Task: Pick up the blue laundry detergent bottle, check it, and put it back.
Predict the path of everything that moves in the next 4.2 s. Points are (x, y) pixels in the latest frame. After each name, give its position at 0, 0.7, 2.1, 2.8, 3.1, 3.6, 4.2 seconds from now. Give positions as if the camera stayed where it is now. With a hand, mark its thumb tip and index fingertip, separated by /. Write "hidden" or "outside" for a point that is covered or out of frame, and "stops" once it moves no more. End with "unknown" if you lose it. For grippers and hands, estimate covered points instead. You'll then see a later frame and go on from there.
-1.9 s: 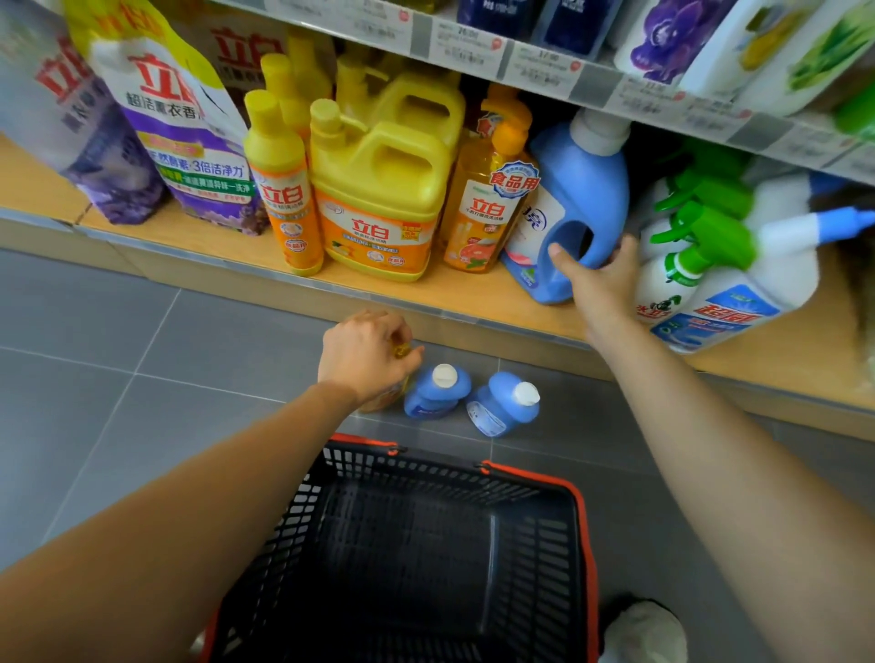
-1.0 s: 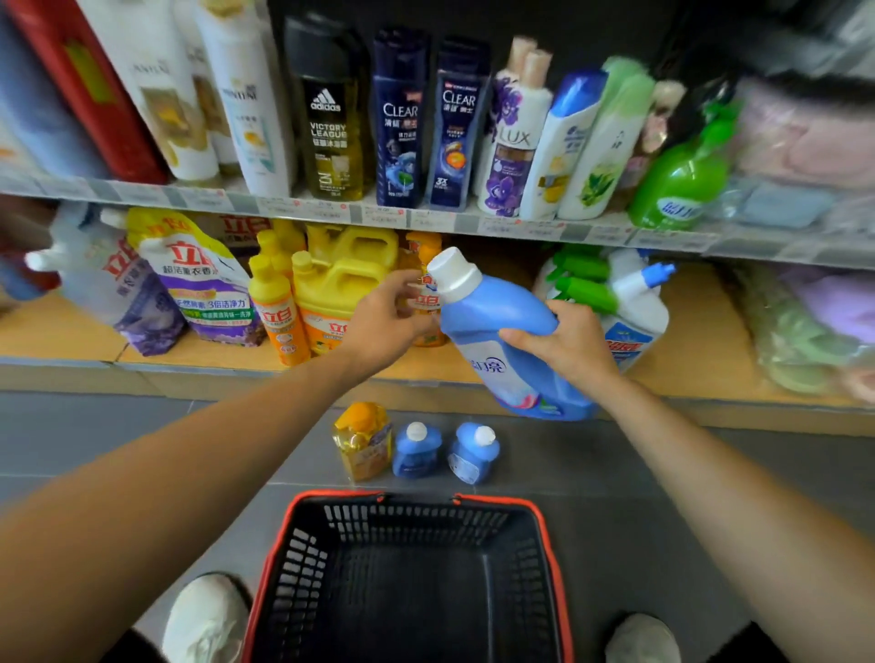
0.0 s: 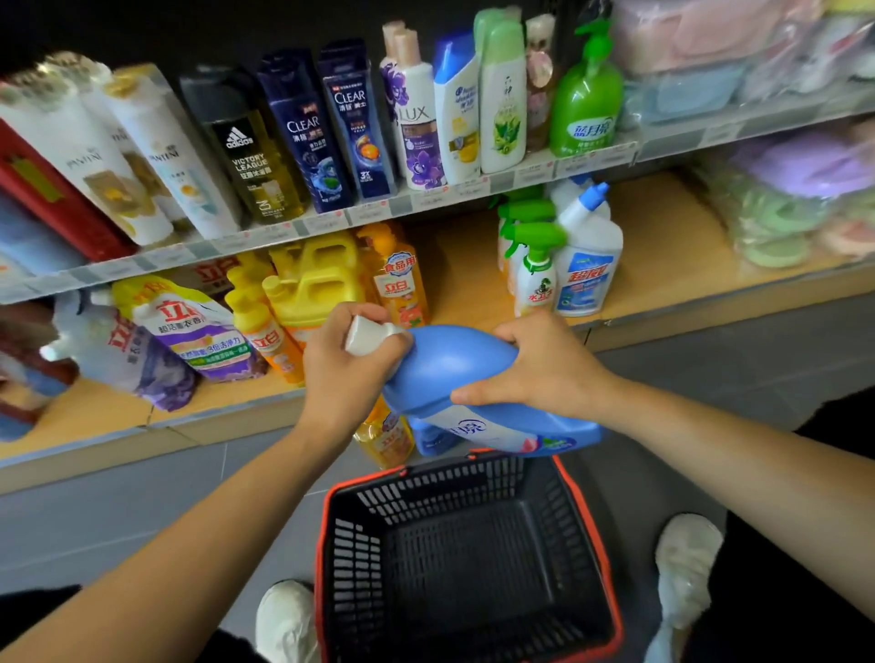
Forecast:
large blue laundry detergent bottle: (479, 387) (489, 375) (471, 359) (483, 344) (494, 337) (511, 350) (497, 338)
left hand: (404, 334)/(387, 322) (419, 321)/(407, 290) (431, 378)/(442, 362) (430, 386)/(438, 352) (435, 380)/(451, 358) (436, 365)/(434, 337) (452, 400)/(413, 357)
right hand: (452, 394)/(521, 369) (472, 356)/(539, 347) (505, 293)/(534, 328) (536, 276)/(515, 273) (530, 271)/(514, 270) (513, 292)/(511, 287) (500, 281)/(503, 272)

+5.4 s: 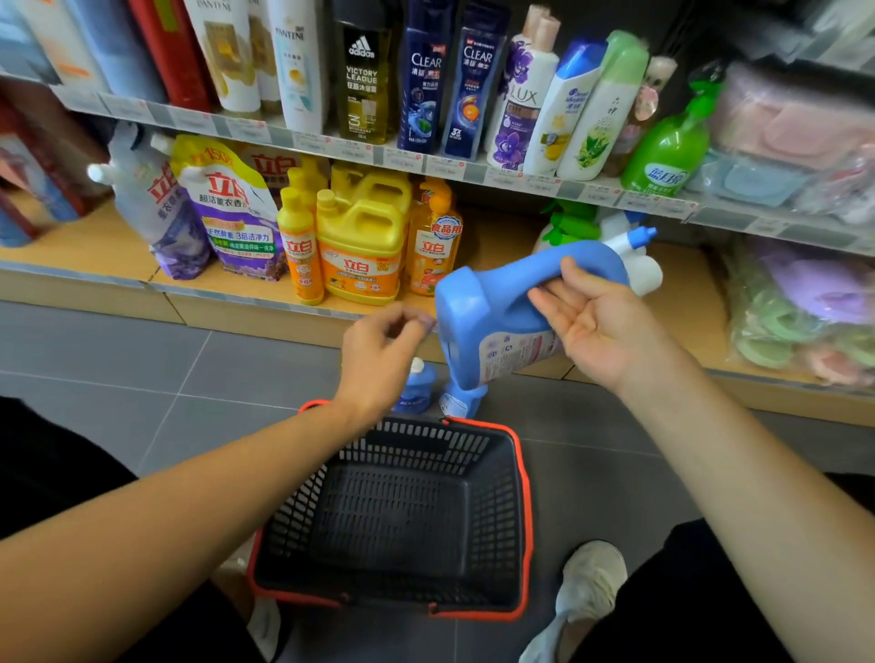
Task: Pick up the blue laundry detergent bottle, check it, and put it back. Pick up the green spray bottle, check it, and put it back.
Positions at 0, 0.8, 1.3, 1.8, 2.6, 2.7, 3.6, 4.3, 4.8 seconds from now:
large blue laundry detergent bottle: (526, 312) (473, 324) (495, 326) (515, 286) (569, 290) (565, 274) (488, 224) (519, 222) (529, 210)
spray bottle with green trigger: (597, 245) (597, 245) (597, 245) (597, 245) (597, 245) (597, 245) (597, 245) (561, 239) (581, 218)
left hand: (425, 320)/(435, 328) (458, 348)/(462, 310) (420, 346)/(425, 313) (418, 302)/(418, 267) (464, 358)/(462, 325) (472, 343)/(468, 313) (459, 293)/(462, 266) (500, 285)/(486, 277) (498, 297)/(493, 267)
right hand: (556, 260)/(547, 259) (475, 339)/(458, 323) (461, 406)/(483, 322) (416, 435)/(457, 350) (530, 240)/(547, 262) (533, 233)/(550, 255) (520, 226)/(535, 220) (570, 267)/(579, 241) (565, 257)/(569, 228)

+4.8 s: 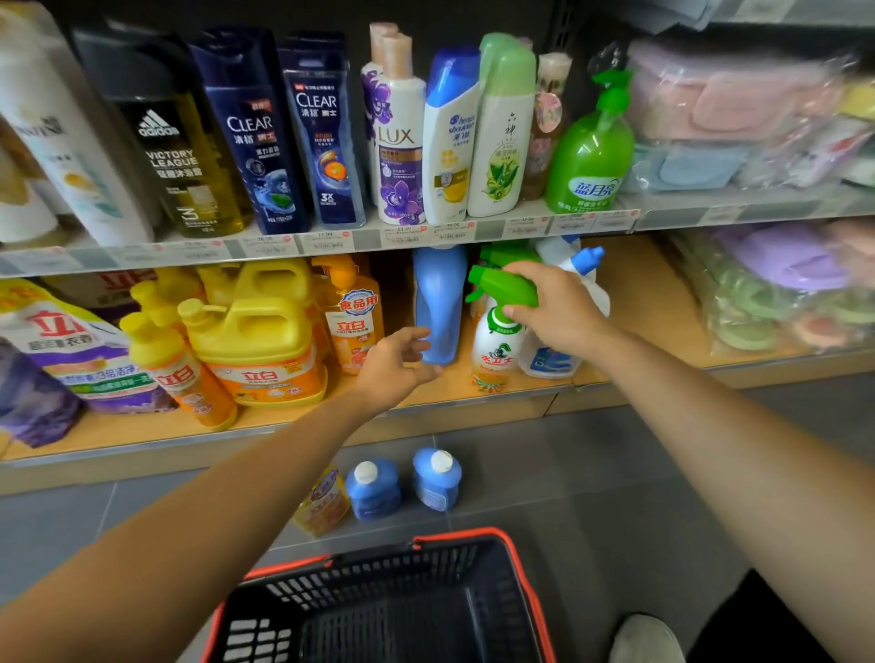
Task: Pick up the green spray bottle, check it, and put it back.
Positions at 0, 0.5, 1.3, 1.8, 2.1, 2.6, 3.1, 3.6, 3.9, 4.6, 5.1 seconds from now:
spray bottle with green trigger: (498, 338) (453, 407) (427, 577) (420, 517) (425, 514) (434, 493) (442, 547) (427, 546) (424, 545) (484, 457) (486, 410)
left hand: (441, 370)/(428, 332) (460, 434)/(442, 383) (447, 557)/(464, 523) (462, 530)/(445, 480) (464, 527)/(428, 480) (442, 503)/(439, 454) (350, 349)/(363, 338) (349, 375)/(350, 333) (352, 386)/(351, 330) (438, 472)/(426, 385) (431, 409)/(433, 376)
right hand: (506, 310)/(501, 272) (499, 276)/(490, 250) (469, 358)/(419, 354) (447, 368)/(415, 376) (441, 377)/(430, 382) (414, 439)/(425, 393) (415, 467)/(423, 412) (414, 464)/(421, 416) (413, 465)/(412, 418) (453, 366)/(454, 335) (483, 328)/(476, 305)

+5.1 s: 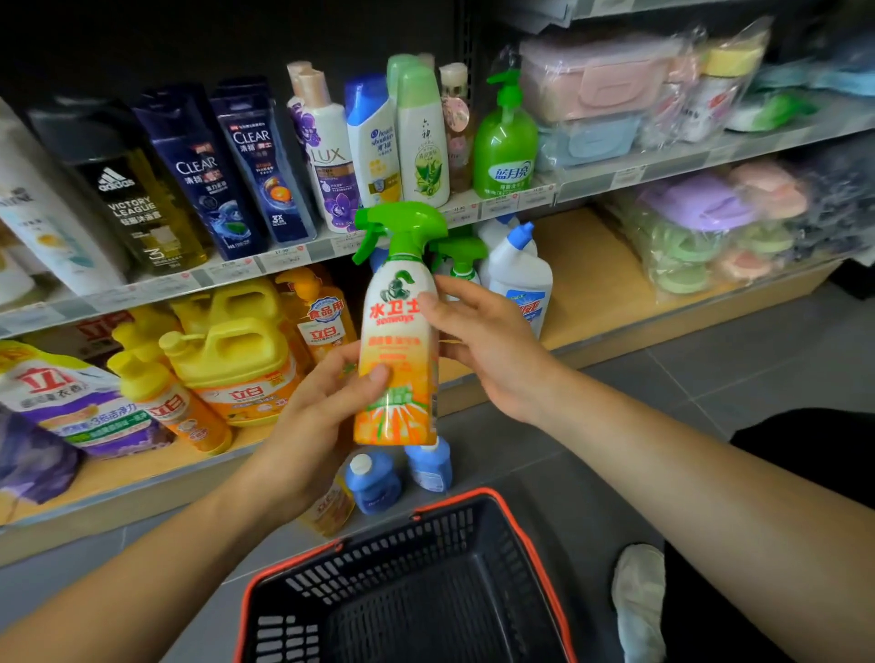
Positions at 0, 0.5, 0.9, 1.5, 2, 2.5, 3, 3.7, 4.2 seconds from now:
spray bottle with green trigger: (398, 335) (396, 336) (372, 317) (346, 324) (373, 329) (401, 373) (383, 383) (386, 383) (376, 387)
left hand: (390, 373)/(392, 351) (414, 394)/(378, 338) (371, 370)/(382, 327) (352, 357)/(348, 333) (354, 344)/(377, 366) (378, 387)/(366, 350) (392, 438)/(375, 349) (396, 436)/(371, 345) (370, 388)/(369, 354)
right hand: (423, 301)/(418, 285) (399, 337)/(410, 294) (407, 317)/(374, 351) (380, 400)/(382, 327) (381, 411)/(408, 319) (398, 378)/(410, 309) (390, 374)/(380, 323) (417, 329)/(389, 318) (400, 388)/(406, 320)

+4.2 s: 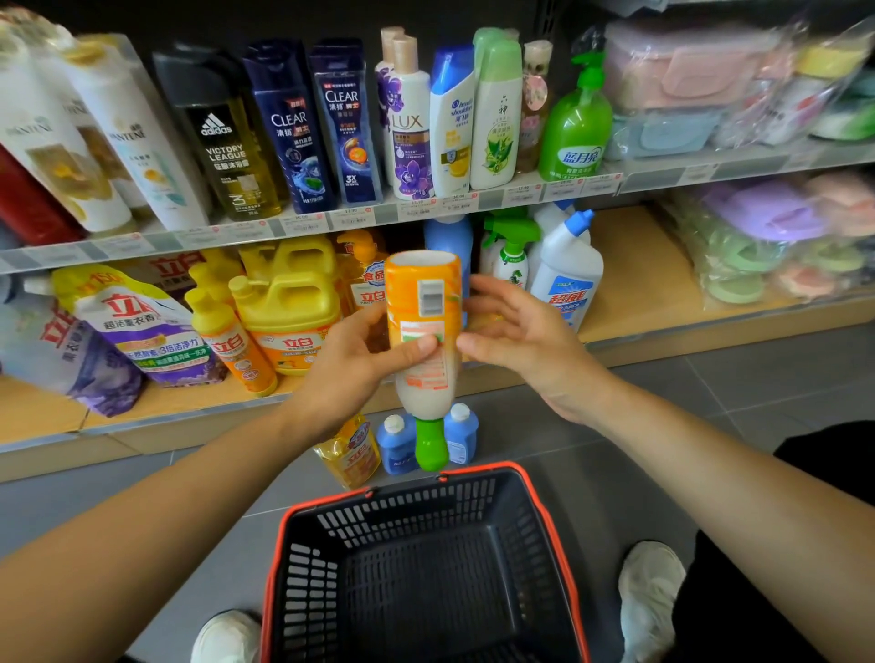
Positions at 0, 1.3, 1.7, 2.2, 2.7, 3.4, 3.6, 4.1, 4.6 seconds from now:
spray bottle with green trigger: (425, 349) (524, 403) (501, 410) (511, 419) stops
spray bottle with green trigger: (510, 261) (510, 261) (510, 261) (477, 274) (468, 287) (466, 317) (469, 348) (459, 486) (438, 517)
left hand: (430, 342)/(429, 313) (416, 441)/(416, 412) (432, 431)/(417, 409) (431, 415)/(419, 418) (427, 417)/(420, 418) (426, 419)/(424, 401) (445, 410)/(441, 380) (475, 466)/(433, 411) (435, 540)/(397, 453)
right hand: (457, 346)/(466, 286) (528, 389)/(533, 382) (518, 402)/(514, 390) (498, 288)/(516, 250) (478, 294)/(513, 272) (481, 339)/(494, 299) (476, 350)/(488, 311) (462, 392)/(460, 373) (474, 402)/(472, 383)

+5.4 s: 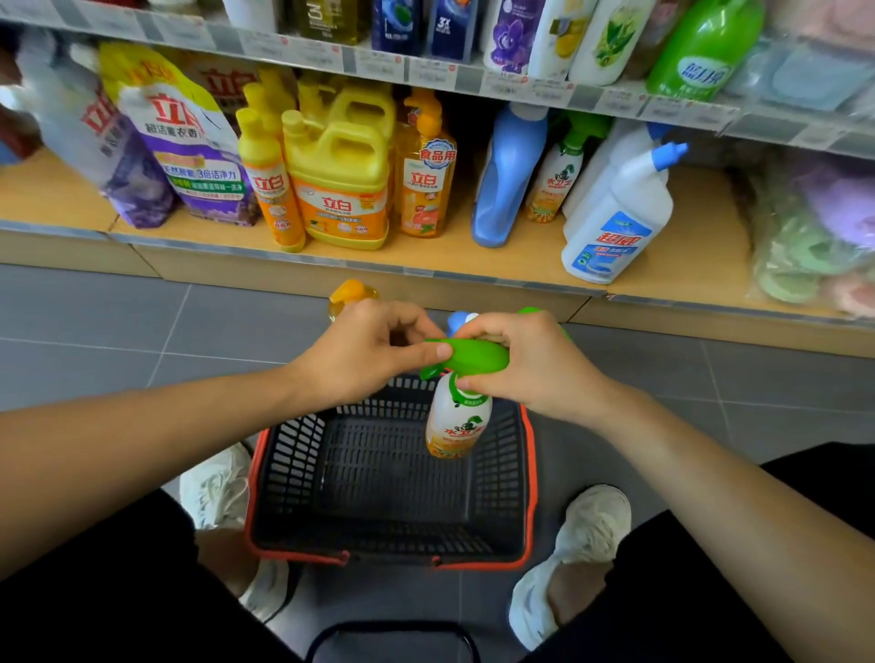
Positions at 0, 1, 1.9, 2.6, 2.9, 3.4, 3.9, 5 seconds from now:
spray bottle with green trigger: (461, 401) (453, 405) (439, 295) (434, 284) (447, 273) (457, 307) (476, 324) (532, 280)
left hand: (446, 348)/(440, 349) (445, 340)/(452, 298) (433, 296)/(443, 291) (426, 287)/(439, 285) (424, 299)/(426, 258) (428, 284)/(445, 258) (448, 315)/(469, 277) (433, 340)/(435, 306)
right hand: (456, 384)/(451, 345) (471, 356)/(463, 314) (453, 333)/(441, 321) (440, 347)/(450, 296) (461, 302)/(472, 244) (447, 342)/(471, 259) (448, 329)/(464, 261) (598, 222)/(609, 234)

